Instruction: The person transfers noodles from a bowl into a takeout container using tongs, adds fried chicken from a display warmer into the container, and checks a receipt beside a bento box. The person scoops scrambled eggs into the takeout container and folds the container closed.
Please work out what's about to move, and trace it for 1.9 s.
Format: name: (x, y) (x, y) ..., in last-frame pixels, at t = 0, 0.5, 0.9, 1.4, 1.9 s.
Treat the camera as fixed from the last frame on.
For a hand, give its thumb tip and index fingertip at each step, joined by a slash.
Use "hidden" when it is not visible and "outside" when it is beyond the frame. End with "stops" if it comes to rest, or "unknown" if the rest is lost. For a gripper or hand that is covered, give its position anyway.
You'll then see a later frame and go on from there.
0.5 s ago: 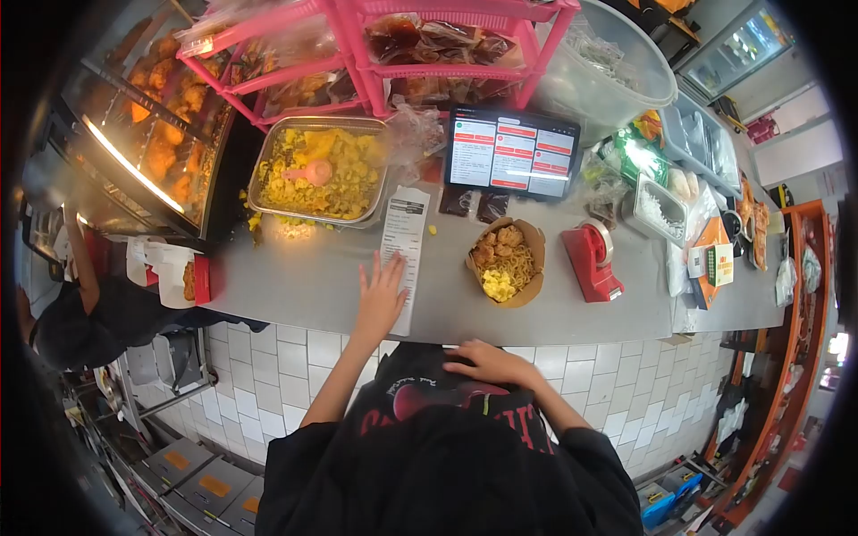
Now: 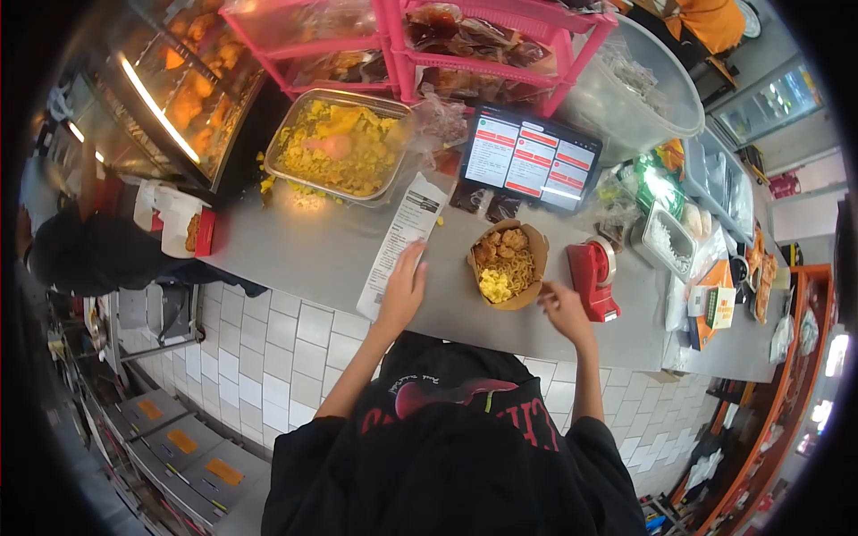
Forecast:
brown paper takeout container with noodles, chicken and egg: (507, 264) (507, 293) (505, 291) (508, 291) (513, 287)
left hand: (429, 265)/(427, 240) (472, 273)/(476, 267) (482, 276)/(482, 254) (497, 285)/(482, 252) (475, 278)/(478, 258)
right hand: (538, 293)/(539, 282) (539, 296)/(537, 277) (524, 288)/(539, 279) (521, 298)/(536, 285) (476, 293)/(490, 279)

